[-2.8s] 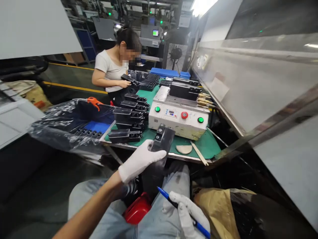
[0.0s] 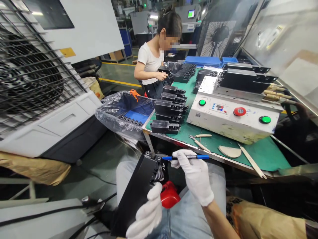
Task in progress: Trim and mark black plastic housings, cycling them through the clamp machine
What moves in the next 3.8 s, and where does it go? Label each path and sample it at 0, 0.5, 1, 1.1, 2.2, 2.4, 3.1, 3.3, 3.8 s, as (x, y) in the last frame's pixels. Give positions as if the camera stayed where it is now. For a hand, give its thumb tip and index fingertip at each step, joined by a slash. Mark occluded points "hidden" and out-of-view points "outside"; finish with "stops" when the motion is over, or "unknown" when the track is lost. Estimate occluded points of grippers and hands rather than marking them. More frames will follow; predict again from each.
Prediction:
blue marker pen: (185, 157) (195, 161) (199, 158) (199, 161) (185, 164) (182, 167) (181, 175) (192, 174) (261, 177)
black plastic housing: (137, 194) (143, 196) (155, 198) (159, 199) (171, 199) (171, 199) (168, 204) (169, 200) (166, 135)
left hand: (150, 178)/(148, 192) (152, 188)/(150, 206) unknown
right hand: (179, 151)/(174, 156) (187, 153)/(182, 157) (191, 151)/(185, 155) (191, 154)/(186, 161) (176, 159)/(174, 168) (172, 163)/(172, 172) (170, 172)/(171, 180) (182, 170)/(181, 177) (252, 169)/(240, 172)

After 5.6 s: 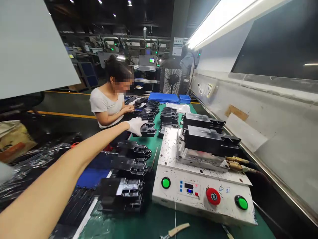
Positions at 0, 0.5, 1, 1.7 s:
blue marker pen: hidden outside (278, 212) hidden
black plastic housing: (211, 142) (211, 142) (211, 142) (195, 213)
black plastic housing: (204, 123) (204, 123) (204, 123) (198, 126)

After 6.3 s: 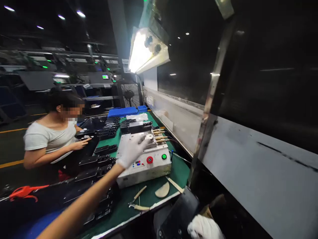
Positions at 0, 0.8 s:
left hand: (151, 143)/(150, 136) (150, 162)/(149, 153)

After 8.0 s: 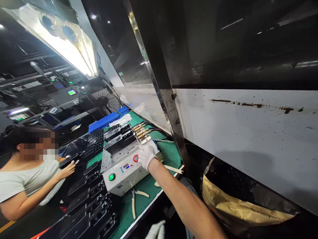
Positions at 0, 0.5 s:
left hand: (141, 202)/(139, 201) (135, 203)/(132, 214)

